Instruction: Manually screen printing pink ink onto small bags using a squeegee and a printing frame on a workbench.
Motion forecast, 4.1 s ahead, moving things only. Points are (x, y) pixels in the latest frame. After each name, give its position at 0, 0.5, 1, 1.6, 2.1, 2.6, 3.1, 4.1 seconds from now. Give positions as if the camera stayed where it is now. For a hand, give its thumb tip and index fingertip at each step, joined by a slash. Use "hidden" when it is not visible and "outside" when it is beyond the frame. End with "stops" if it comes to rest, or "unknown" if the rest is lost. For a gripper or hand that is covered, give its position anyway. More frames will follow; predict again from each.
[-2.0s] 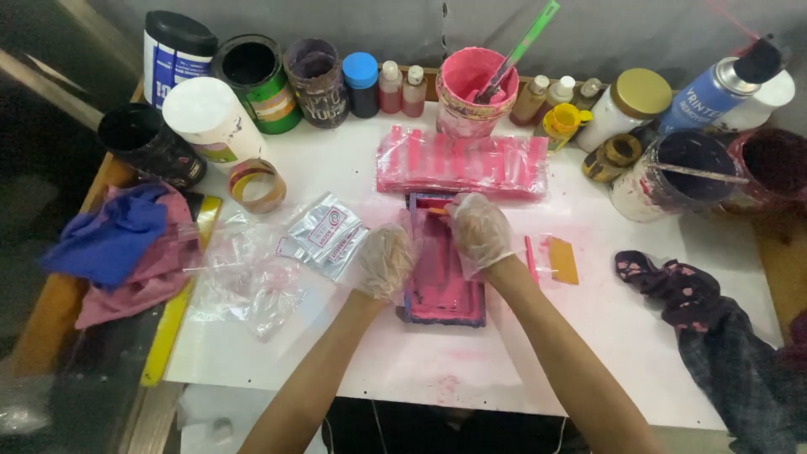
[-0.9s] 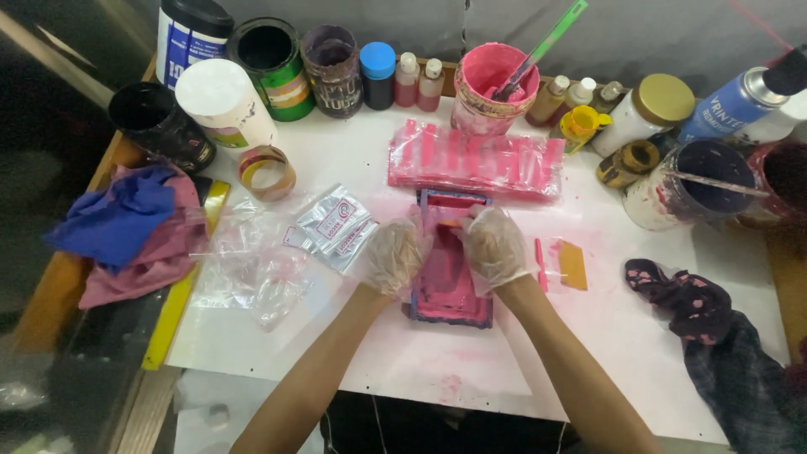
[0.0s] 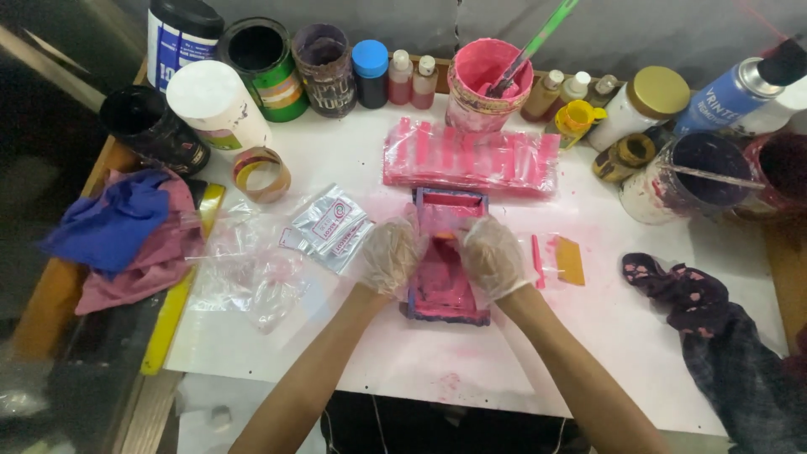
small screen printing frame with pink ink: (449, 257) (450, 259) (449, 258) (452, 259) (451, 259) (442, 252) (408, 238) (437, 255)
small orange squeegee: (445, 233) (443, 272) (455, 217) (454, 198) (454, 198) (443, 192) (401, 172) (432, 184)
left hand: (441, 240)/(423, 214) (433, 240)/(417, 216) (428, 244)/(438, 228) (432, 235)/(415, 213) (436, 238)/(414, 213) (420, 232)/(403, 207) (381, 216)/(369, 197) (409, 232)/(399, 211)
right hand: (455, 258)/(454, 250) (453, 287)/(452, 277) (454, 227)/(459, 218) (500, 183)/(503, 174) (564, 216)/(531, 177) (555, 222)/(525, 175) (563, 226)/(526, 179) (445, 193)/(449, 182)

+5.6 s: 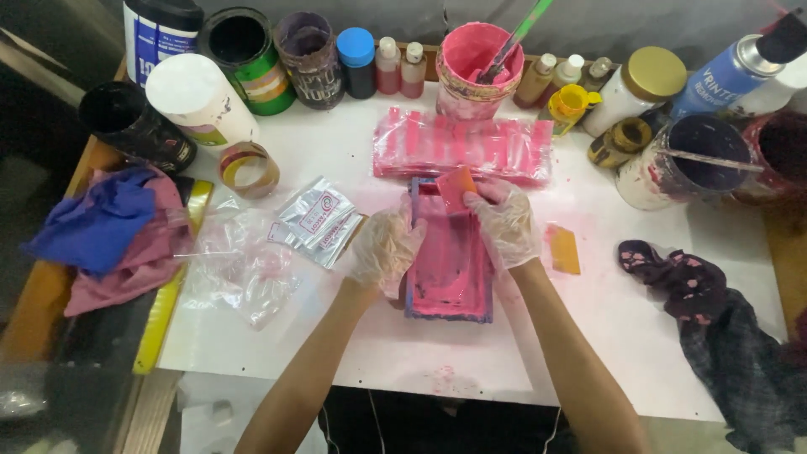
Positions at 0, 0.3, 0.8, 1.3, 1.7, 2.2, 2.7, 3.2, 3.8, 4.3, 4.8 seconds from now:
small orange squeegee: (456, 189) (450, 193) (448, 191) (448, 191) (440, 193) (441, 247) (442, 208) (441, 282) (443, 242) (444, 255) (441, 220)
right hand: (459, 194)/(473, 183) (456, 195)/(467, 187) (455, 196)/(464, 189) (458, 197)/(469, 187) (449, 203)/(453, 195) (449, 263)/(454, 253) (448, 221)/(452, 221) (471, 290)/(455, 281) (457, 252)/(463, 251) (457, 269)/(458, 265) (449, 229)/(457, 230)

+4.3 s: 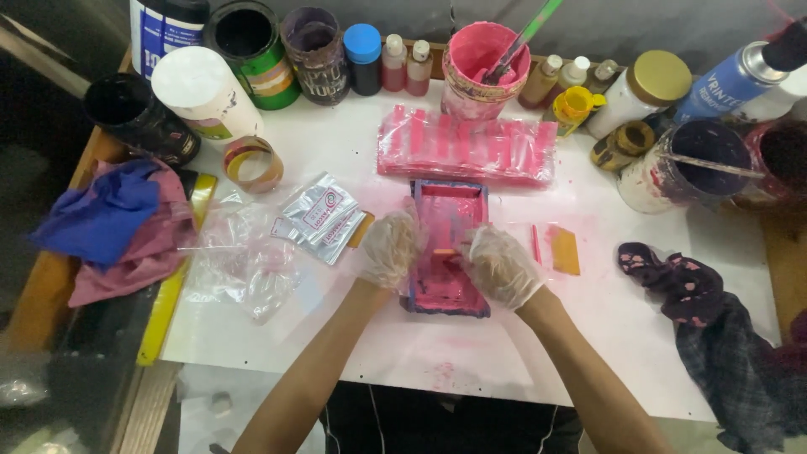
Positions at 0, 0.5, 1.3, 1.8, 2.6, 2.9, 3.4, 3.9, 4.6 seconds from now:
small orange squeegee: (445, 251) (443, 217) (446, 201) (444, 272) (444, 266) (443, 288) (446, 209) (444, 255) (449, 208)
left hand: (426, 226)/(412, 200) (427, 228)/(413, 200) (433, 228)/(419, 207) (408, 220)/(401, 231) (429, 233)/(414, 221) (421, 234)/(415, 228) (436, 227)/(423, 206) (431, 230)/(417, 203) (435, 228)/(419, 201)
right hand: (458, 265)/(459, 261) (451, 226)/(459, 227) (445, 224)/(446, 224) (465, 277)/(456, 273) (455, 278)/(456, 274) (458, 291)/(456, 284) (451, 220)/(459, 215) (459, 263)/(463, 262) (455, 220)/(459, 209)

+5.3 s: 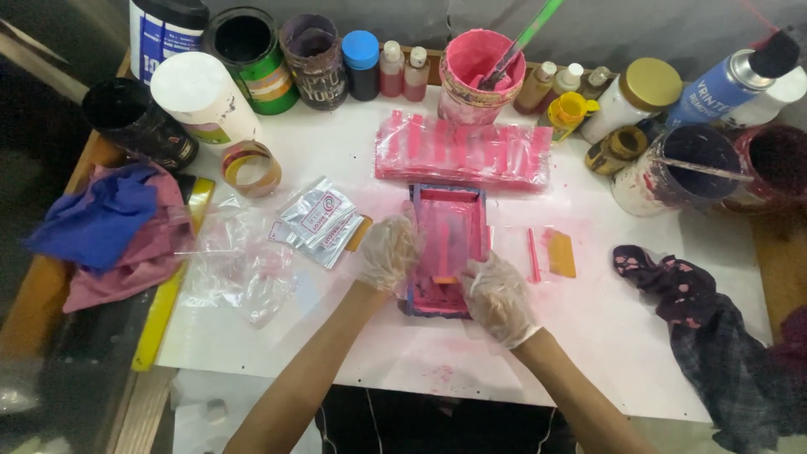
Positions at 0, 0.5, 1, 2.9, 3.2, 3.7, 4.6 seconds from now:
small screen printing frame with pink ink: (445, 251) (447, 252) (446, 254) (394, 233) stops
small orange squeegee: (444, 279) (446, 212) (456, 232) (379, 167) stops
left hand: (431, 231)/(414, 203) (430, 228)/(413, 221) (404, 206)/(401, 228) (367, 210)/(357, 194) (360, 209)/(349, 191) (367, 213)/(355, 199) (362, 212)/(350, 199)
right hand: (467, 287)/(463, 280) (457, 237)/(457, 232) (465, 234)/(466, 223) (564, 217)/(536, 170) (602, 196)/(569, 176) (542, 238)/(547, 231) (566, 238)/(571, 231)

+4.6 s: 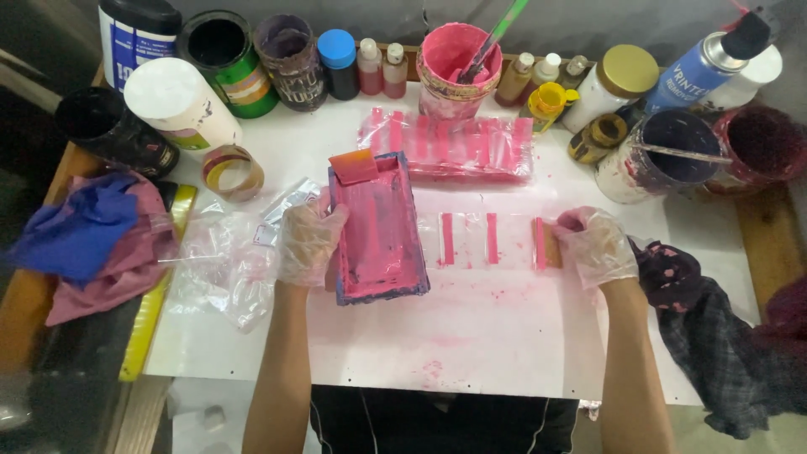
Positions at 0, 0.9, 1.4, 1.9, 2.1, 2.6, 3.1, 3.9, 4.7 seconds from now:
small screen printing frame with pink ink: (378, 230) (429, 227) (454, 218) (491, 191) (506, 184) (435, 235) (408, 239) stops
small orange squeegee: (354, 166) (418, 160) (447, 154) (507, 116) (528, 104) (449, 165) (415, 178) (417, 177) (413, 183)
clear plastic bag strip with pink stripes: (473, 240) (492, 242) stops
left hand: (345, 211)/(333, 198) (404, 201)/(393, 190) (430, 182)/(416, 186) (470, 150)/(444, 110) (483, 136)/(462, 100) (412, 209)/(395, 184) (380, 218)/(370, 204) (385, 220)/(374, 202) (386, 220)/(370, 201)
right hand: (551, 228)/(557, 221) (530, 173)/(527, 169) (460, 152)/(471, 152) (513, 126)/(528, 119) (539, 117)/(554, 104) (451, 169)/(466, 159) (414, 177)/(427, 167) (420, 177)/(433, 166) (413, 186)/(423, 178)

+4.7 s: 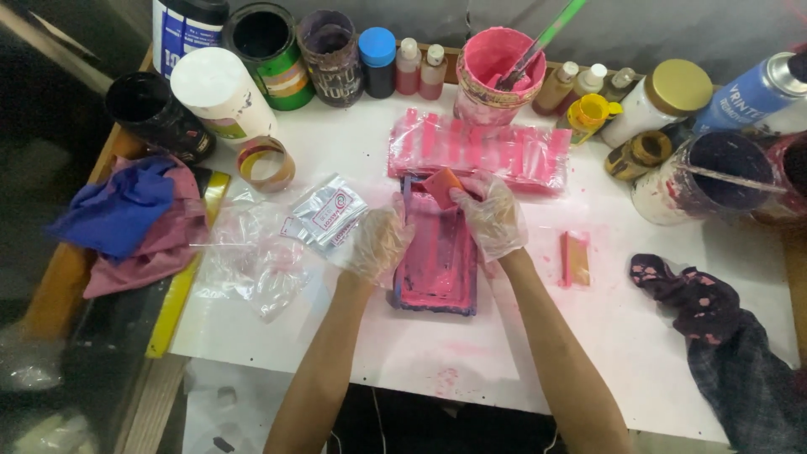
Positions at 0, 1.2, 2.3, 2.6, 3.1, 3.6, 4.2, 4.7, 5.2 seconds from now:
small orange squeegee: (443, 187) (432, 214) (432, 214) (434, 267) (434, 216) (433, 251) (435, 215) (436, 254) (434, 217)
left hand: (412, 222)/(397, 201) (422, 222)/(407, 196) (420, 227)/(403, 198) (425, 224)/(405, 215) (428, 226)/(410, 199) (425, 226)/(408, 206) (414, 222)/(414, 199) (417, 226)/(400, 200) (419, 220)/(404, 198)
right hand: (443, 190)/(453, 182) (441, 226)/(449, 228) (440, 225)/(447, 228) (450, 277)/(457, 280) (447, 227)/(445, 223) (440, 255)/(450, 255) (438, 222)/(441, 224) (447, 262)/(458, 263) (439, 234)/(450, 234)

